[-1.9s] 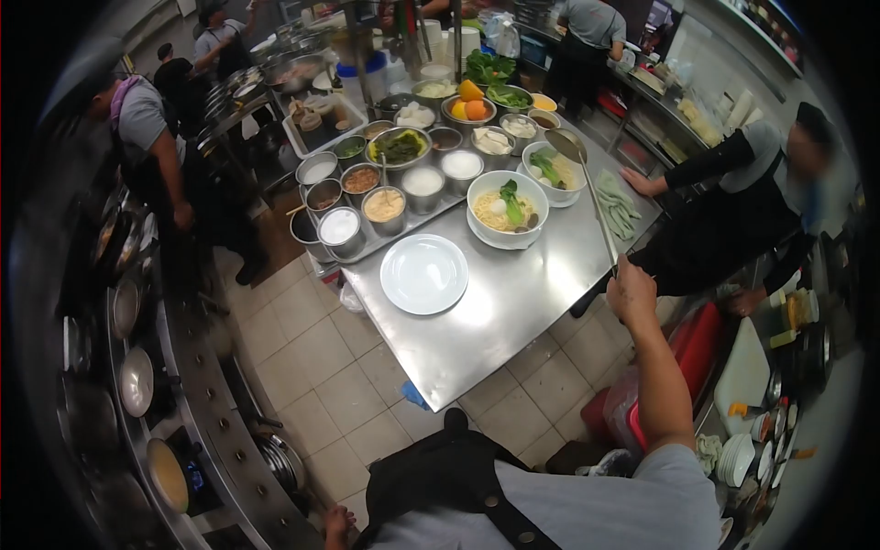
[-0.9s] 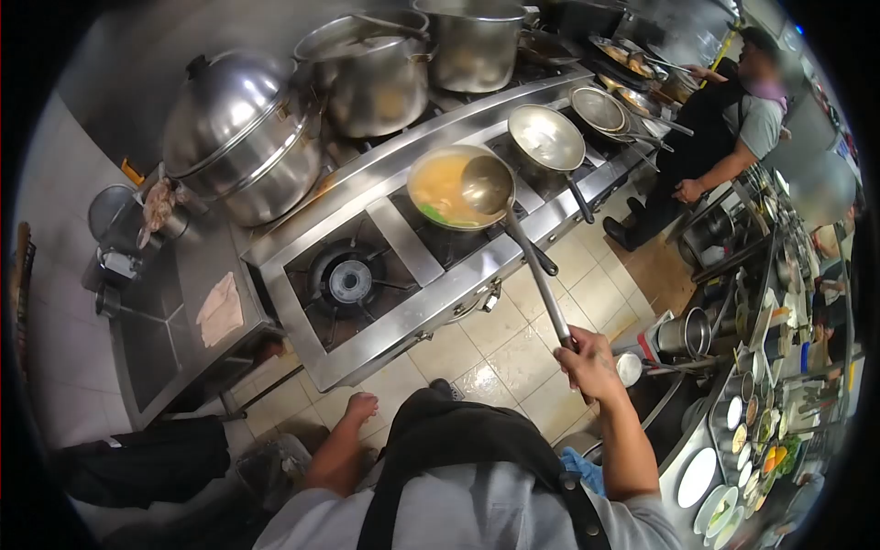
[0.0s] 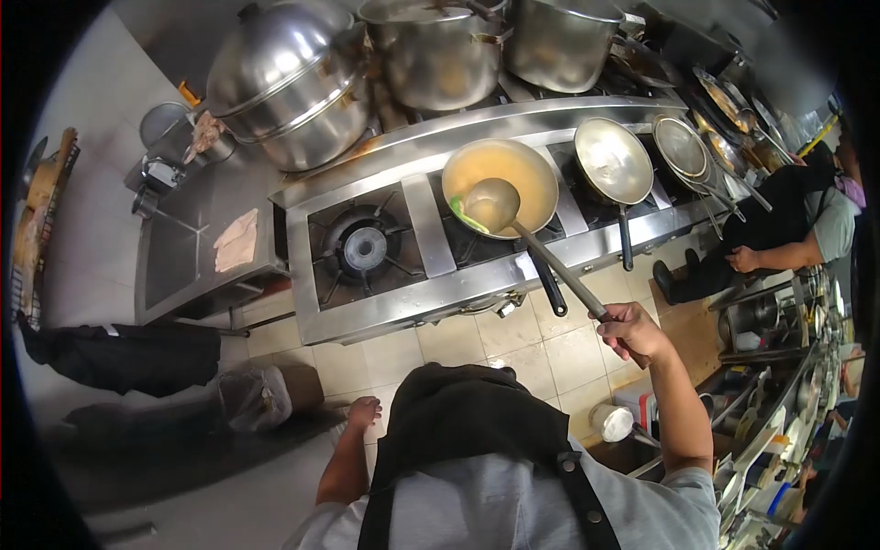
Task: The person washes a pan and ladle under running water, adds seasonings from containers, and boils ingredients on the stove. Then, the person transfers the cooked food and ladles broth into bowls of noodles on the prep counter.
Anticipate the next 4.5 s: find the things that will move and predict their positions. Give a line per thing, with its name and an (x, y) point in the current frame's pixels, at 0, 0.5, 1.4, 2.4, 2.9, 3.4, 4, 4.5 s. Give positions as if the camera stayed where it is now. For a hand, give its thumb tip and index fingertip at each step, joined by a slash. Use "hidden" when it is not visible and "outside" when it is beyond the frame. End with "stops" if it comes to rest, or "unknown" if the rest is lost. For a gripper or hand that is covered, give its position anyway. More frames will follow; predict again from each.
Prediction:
long-handled metal ladle: (554, 264) (556, 258) (522, 259) (545, 255) (547, 246) (586, 306) outside outside
left hand: (378, 401)/(379, 401) (382, 422)/(385, 422) (369, 415)/(372, 416) (373, 407)/(376, 410) (381, 410)/(384, 411) (414, 362)/(415, 365) (419, 363)/(416, 364) (445, 429)/(441, 428)
right hand: (602, 329)/(599, 327) (593, 325)/(587, 319) (545, 320)/(545, 318) (586, 309)/(572, 306) (582, 314)/(571, 308) (582, 388)/(570, 373) outside unknown

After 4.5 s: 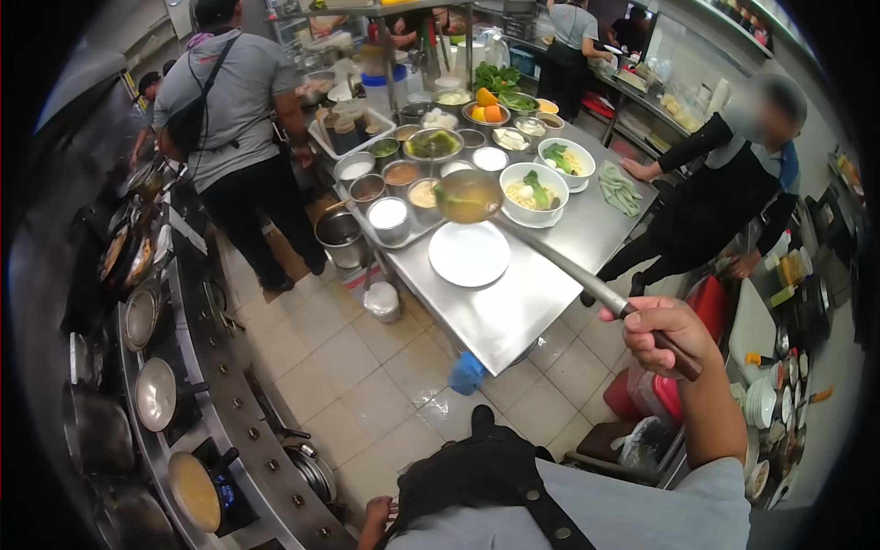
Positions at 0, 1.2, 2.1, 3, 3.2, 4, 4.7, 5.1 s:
long-handled metal ladle: (557, 258) (585, 217) (196, 446) (187, 472) (185, 471) (178, 469) (190, 486) (195, 504)
left hand: (389, 498)/(393, 499) (381, 492)/(387, 495) (375, 532)/(380, 535) (244, 468)/(251, 465) (220, 458)/(227, 449) (233, 487)/(242, 492) (240, 503)/(249, 506) (238, 503)/(247, 508)
right hand: (634, 320)/(610, 318) (609, 299)/(613, 280) (278, 495)/(266, 481) (211, 456)/(212, 452) (202, 453)/(205, 453) (201, 449)/(203, 445) (212, 472)/(214, 470) (208, 488)/(212, 490)

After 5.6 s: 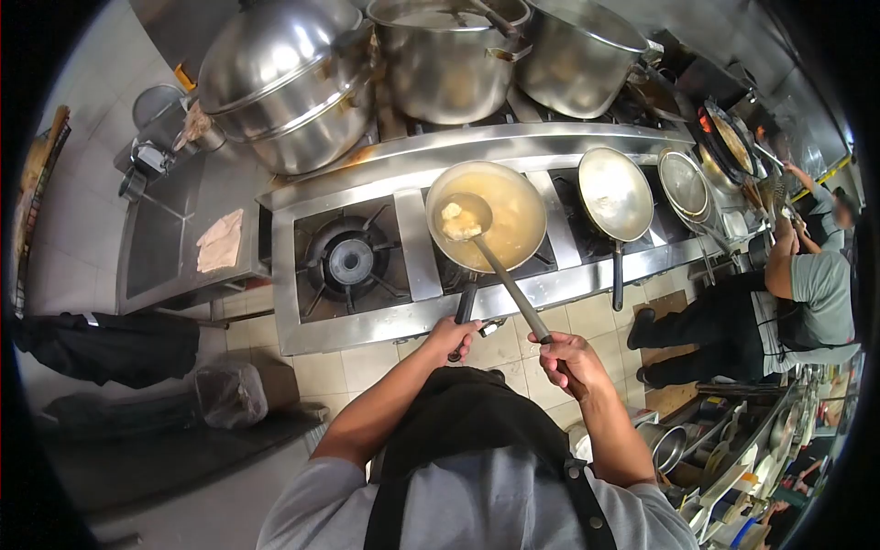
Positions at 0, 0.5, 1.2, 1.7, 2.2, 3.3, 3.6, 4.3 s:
long-handled metal ladle: (509, 283) (538, 272) (522, 278) (507, 289) (521, 310) (533, 317) (537, 315) (533, 370)
right hand: (545, 350)/(533, 340) (561, 343)/(556, 336) (545, 340)/(538, 331) (546, 352)/(533, 345) (544, 386)/(538, 379) (560, 395)/(567, 390) (562, 390)/(563, 388) (507, 457)/(505, 436)

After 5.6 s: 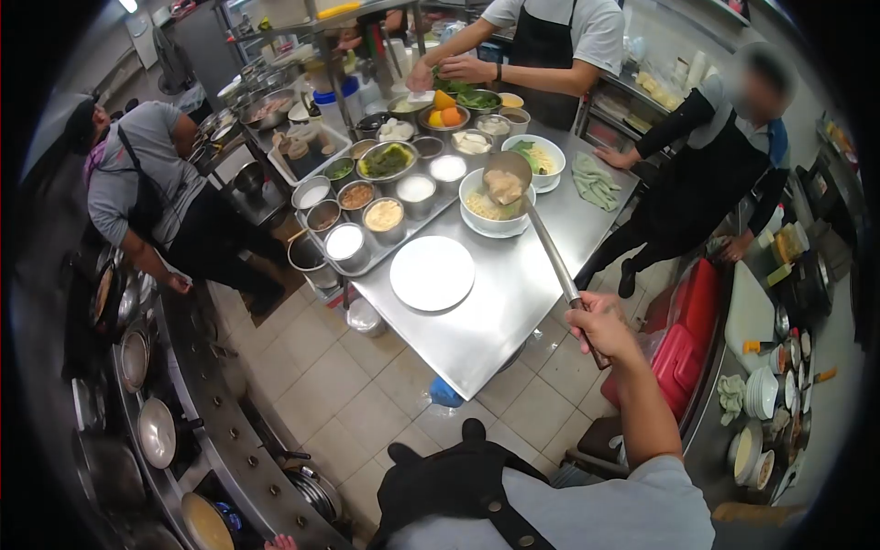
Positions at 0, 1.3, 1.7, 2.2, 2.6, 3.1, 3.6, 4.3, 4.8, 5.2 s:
long-handled metal ladle: (550, 250) (554, 237) (517, 279) (218, 496) (207, 530) (199, 514) (191, 505) (195, 524) (197, 527) (189, 507)
left hand: (264, 536)/(274, 536) (270, 542)/(274, 541) (262, 539)/(272, 535) (245, 538)/(253, 537) (252, 543)/(258, 545) outside/(266, 547) outside/(264, 548) outside/(265, 548) outside/(267, 549) outside/(272, 549)
right hand: (568, 316)/(566, 316) (566, 333)/(569, 317) (558, 389)/(550, 367) (288, 536)/(285, 525) (236, 531)/(232, 525) (214, 502)/(215, 500) (194, 479)/(194, 476) (190, 502)/(198, 508) (195, 508)/(202, 513) (192, 483)/(195, 484)

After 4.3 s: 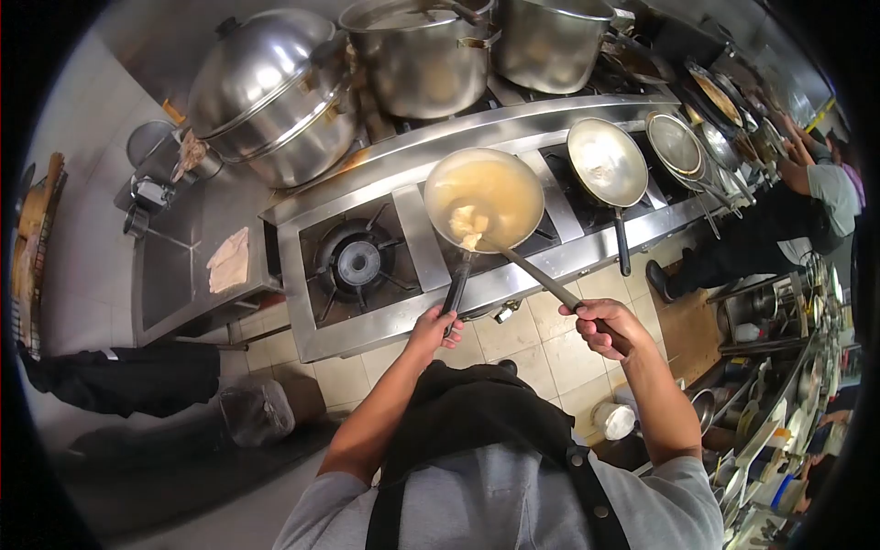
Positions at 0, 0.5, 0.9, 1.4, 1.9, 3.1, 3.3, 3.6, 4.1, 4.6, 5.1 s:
long-handled metal ladle: (538, 275) (528, 269) (553, 250) (546, 263) (530, 276) (520, 288) (518, 287) (518, 291) (518, 294) (529, 281) (517, 267)
right hand: (584, 311)/(569, 313) (570, 308)/(556, 307) (597, 304)/(592, 300) (601, 315)/(589, 307) (581, 337)/(570, 329) (554, 368)/(557, 367) (552, 369)/(557, 370) (552, 374)/(559, 374) (552, 376)/(560, 376) (567, 344)/(557, 337) (558, 328)/(545, 321)

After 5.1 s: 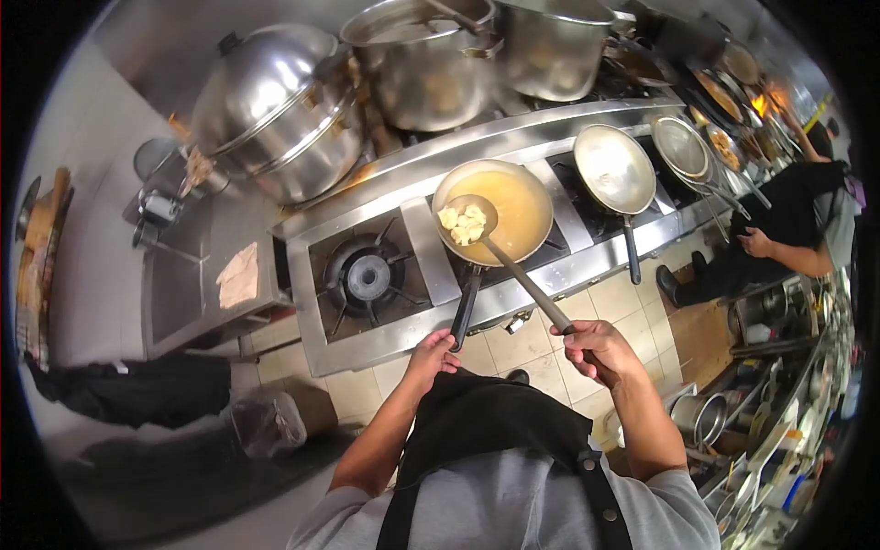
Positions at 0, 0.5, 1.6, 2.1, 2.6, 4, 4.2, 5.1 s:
long-handled metal ladle: (527, 282) (577, 410) hidden hidden outside (555, 467) outside hidden
black-handled pan of broth: (492, 212) (502, 217) (502, 217) (502, 217) (493, 214) (568, 355) (598, 450) outside
left hand: (451, 337)/(454, 332) (456, 336)/(459, 336) (450, 427)/(443, 424) (448, 374)/(450, 384) (456, 304)/(473, 320) (450, 444)/(451, 433) (469, 523)/(474, 515) outside
right hand: (568, 342)/(555, 335) (539, 478)/(537, 457) outside outside outside (505, 529)/(506, 524) outside unknown

